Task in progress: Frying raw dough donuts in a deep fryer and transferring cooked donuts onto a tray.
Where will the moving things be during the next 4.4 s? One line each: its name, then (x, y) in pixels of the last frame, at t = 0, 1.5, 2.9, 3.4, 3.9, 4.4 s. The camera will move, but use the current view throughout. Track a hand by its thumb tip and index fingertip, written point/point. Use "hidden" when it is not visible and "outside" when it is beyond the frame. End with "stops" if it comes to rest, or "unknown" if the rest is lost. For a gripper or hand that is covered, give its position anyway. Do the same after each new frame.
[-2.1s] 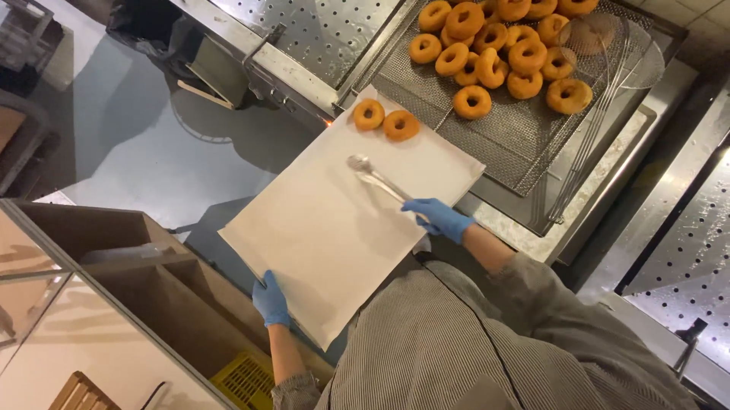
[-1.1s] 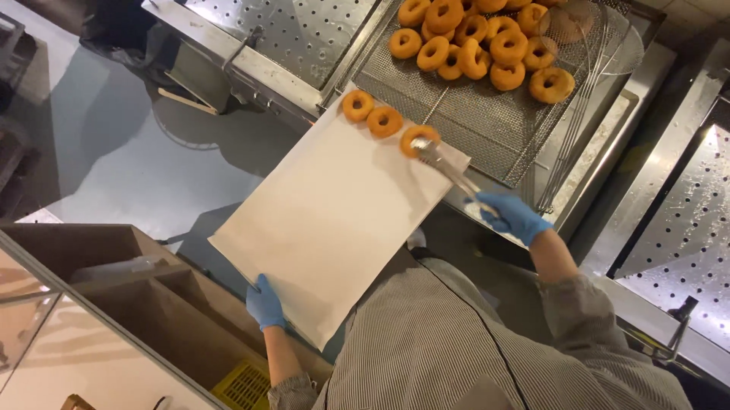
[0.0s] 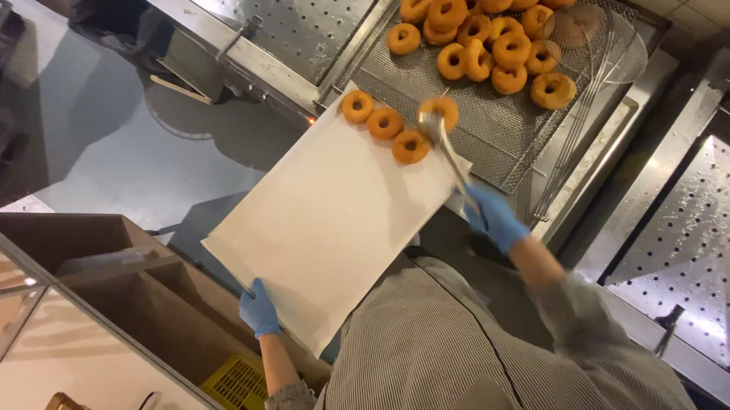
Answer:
metal tongs: (449, 157) (536, 134) (449, 92) (399, 194) (467, 110) (452, 160)
fried donut: (438, 114) (442, 167) stops
fried donut: (553, 90) (548, 99) (334, 131) stops
fried donut: (453, 61) (453, 61) (451, 59) (372, 147) (360, 151) (360, 151)
fried donut: (477, 60) (477, 60) (477, 60) (477, 60) (457, 65) (413, 119)
right hand: (468, 185)/(454, 194) (532, 151)/(521, 159) (453, 105)/(444, 115) (426, 209)/(417, 220) (475, 130)/(461, 142) (481, 180)/(478, 196)

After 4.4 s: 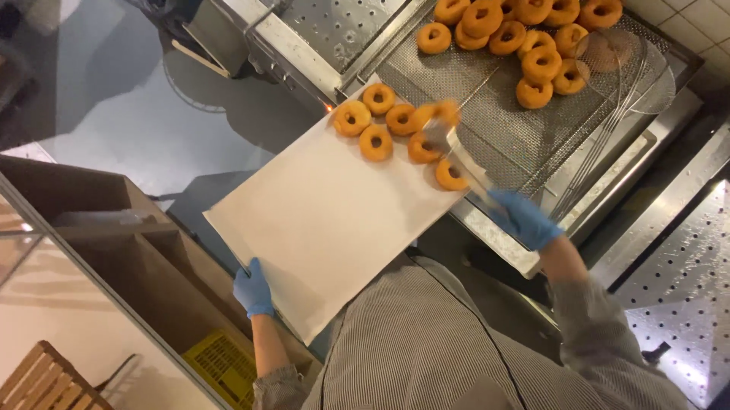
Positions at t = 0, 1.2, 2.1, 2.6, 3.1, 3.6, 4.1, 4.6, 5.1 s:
metal tongs: (465, 166) (489, 223) (540, 103) (429, 148) (360, 162) (450, 65) (404, 171) (485, 60) (501, 29)
fried donut: (436, 117) (398, 162) stops
fried donut: (534, 92) (442, 184) (429, 186) stops
fried donut: (541, 64) (541, 64) (532, 66) (395, 103) (322, 133) stops
fried donut: (433, 38) (433, 38) (433, 38) (433, 38) (433, 38) (438, 39) (358, 148) (347, 157) (347, 157)
fried donut: (481, 17) (481, 17) (481, 17) (481, 17) (481, 17) (481, 17) (481, 17) (481, 17) (479, 1)
left hand: (253, 259)/(253, 265) (248, 261)/(252, 279) (252, 262)/(255, 278) (258, 261)/(261, 277) (257, 254)/(262, 265) (266, 267)/(266, 273) (264, 263)/(269, 278) (255, 262)/(261, 276) (255, 263)/(259, 270)
right hand: (491, 191)/(486, 206) (530, 240)/(523, 251) (536, 127)/(535, 135) (450, 173)/(440, 177) (381, 181)/(376, 194) (457, 78)/(447, 94) (433, 176)/(426, 189) (497, 100)/(490, 102) (498, 60)/(525, 49)

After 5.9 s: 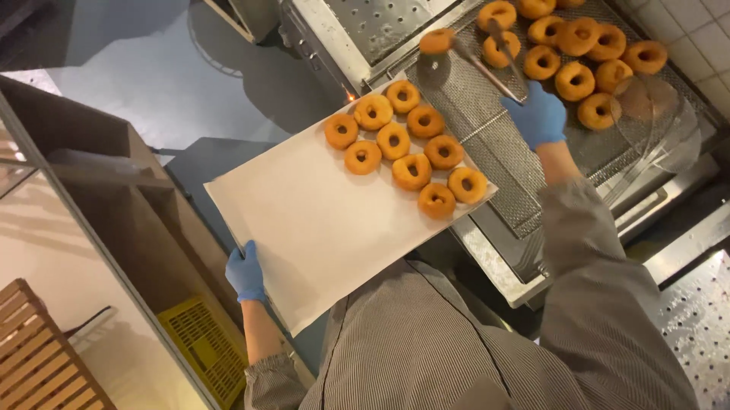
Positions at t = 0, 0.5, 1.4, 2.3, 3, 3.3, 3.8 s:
metal tongs: (497, 66) (432, 47) (378, 141) (507, 86) (373, 242) (348, 218) (421, 152)
fried donut: (437, 42) (396, 40) (336, 118) (293, 159) stops
fried donut: (501, 49) (501, 49) (501, 49) (505, 45) (366, 191) stops
left hand: (250, 243)/(250, 251) (256, 250)/(257, 263) (253, 246)/(254, 260) (246, 251)/(248, 268) stops
right hand: (503, 100)/(530, 89) (441, 72)/(462, 59) (403, 163)/(415, 146) (511, 111)/(498, 123) (405, 263)/(405, 269) (375, 239)/(386, 228) (462, 185)/(461, 182)

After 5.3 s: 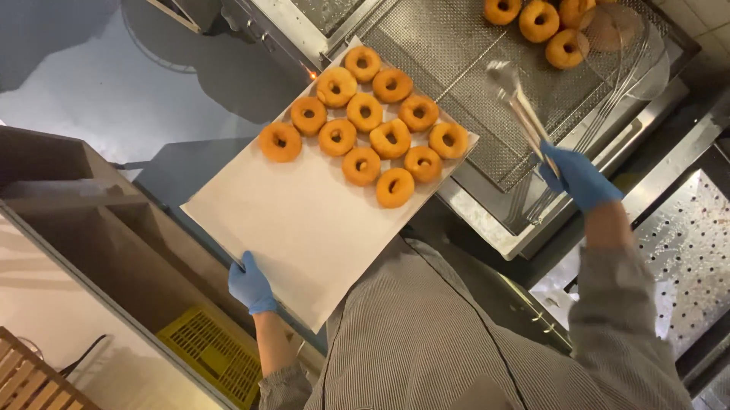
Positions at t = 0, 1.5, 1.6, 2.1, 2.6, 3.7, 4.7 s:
paper-lined tray: (328, 186) (324, 188) (324, 191) (330, 167) (316, 181) (316, 169) (330, 168)
metal tongs: (526, 117) (542, 57) (540, 61) (397, 205) (531, 127) (465, 182) (454, 82)
fried donut: (538, 20) (536, 14) (536, 20) (336, 202) (321, 193) stops
right hand: (545, 144)/(534, 162) (542, 78)/(525, 94) (544, 79)/(526, 93) (447, 215)/(444, 230) (535, 143)/(523, 158) (509, 195)/(503, 205) (476, 109)/(465, 118)

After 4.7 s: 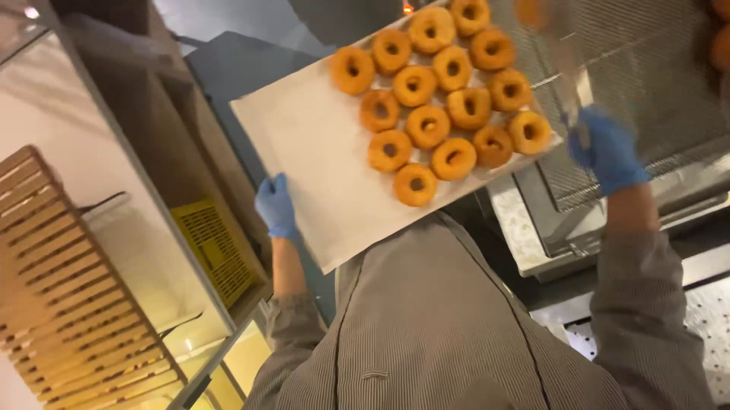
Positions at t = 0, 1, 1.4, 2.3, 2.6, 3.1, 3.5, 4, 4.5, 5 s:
paper-lined tray: (394, 120) (374, 122) (388, 115) (379, 119) (375, 128) (391, 110) (389, 103) (374, 117) (374, 126) (382, 109)
metal tongs: (573, 74) (658, 17) (615, 46) outside outside (503, 88) (399, 184) (688, 5) outside (419, 203)
fried donut: (534, 11) (305, 78) stops
fried donut: hidden hidden outside (328, 115) stops
fried donut: hidden hidden hidden hidden hidden (460, 31) (341, 148) (334, 157) stops
left hand: (280, 174)/(279, 191) (269, 172)/(272, 179) (277, 172)/(278, 187) (279, 172)/(280, 187) (270, 179)/(272, 193) (279, 164)/(278, 176) (279, 157)/(278, 175) (268, 169)/(268, 186) (268, 179)/(270, 190) (269, 160)/(269, 179)
right hand: (583, 113)/(564, 119) (666, 17)/(638, 39) (621, 81)/(597, 98) outside/(609, 22) outside (537, 133)/(524, 140) (436, 206)/(434, 222) outside/(668, 19) outside (473, 224)/(466, 237)

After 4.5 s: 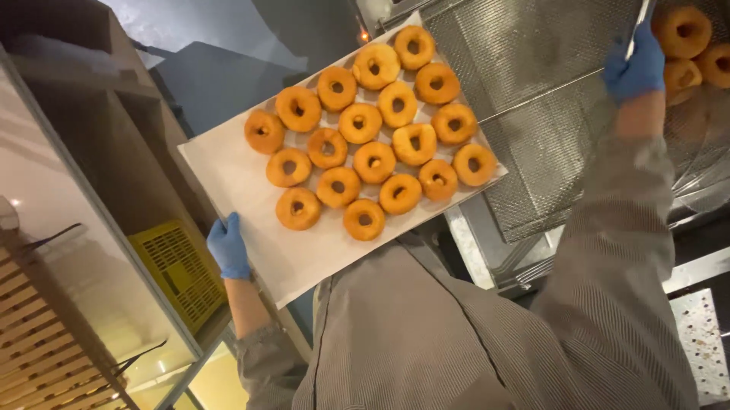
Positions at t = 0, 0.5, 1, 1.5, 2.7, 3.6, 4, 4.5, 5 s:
paper-lined tray: (342, 158) (349, 144) (339, 134) (330, 146) (341, 148) (341, 149) (349, 149) (332, 145) (342, 152)
metal tongs: (639, 25) (383, 241) (547, 202) (564, 191) outside (613, 158) (360, 158) (519, 153) (644, 148)
wire skimmer: (696, 171) (696, 171) (696, 171) (696, 171) (692, 217) hidden hidden (658, 145) (658, 145)
fried donut: (717, 65) (717, 65) (717, 65) (717, 65) (717, 65) (612, 125) (322, 120) (237, 145) (237, 145)
left hand: (234, 214)/(237, 224) (235, 195)/(236, 212) (231, 188)/(233, 201) (227, 194)/(227, 209) (232, 200)/(234, 216) (233, 205)/(235, 217) (242, 205)/(242, 219) (236, 206)/(236, 218) (240, 208)/(242, 219)
right hand: (646, 21)/(621, 40) (433, 265)/(428, 274) (523, 242)/(534, 250) (559, 243)/(563, 247) (652, 258)/(647, 266) (591, 203)/(621, 201) (390, 201)/(400, 167) (481, 148)/(493, 146) (645, 203)/(649, 203)

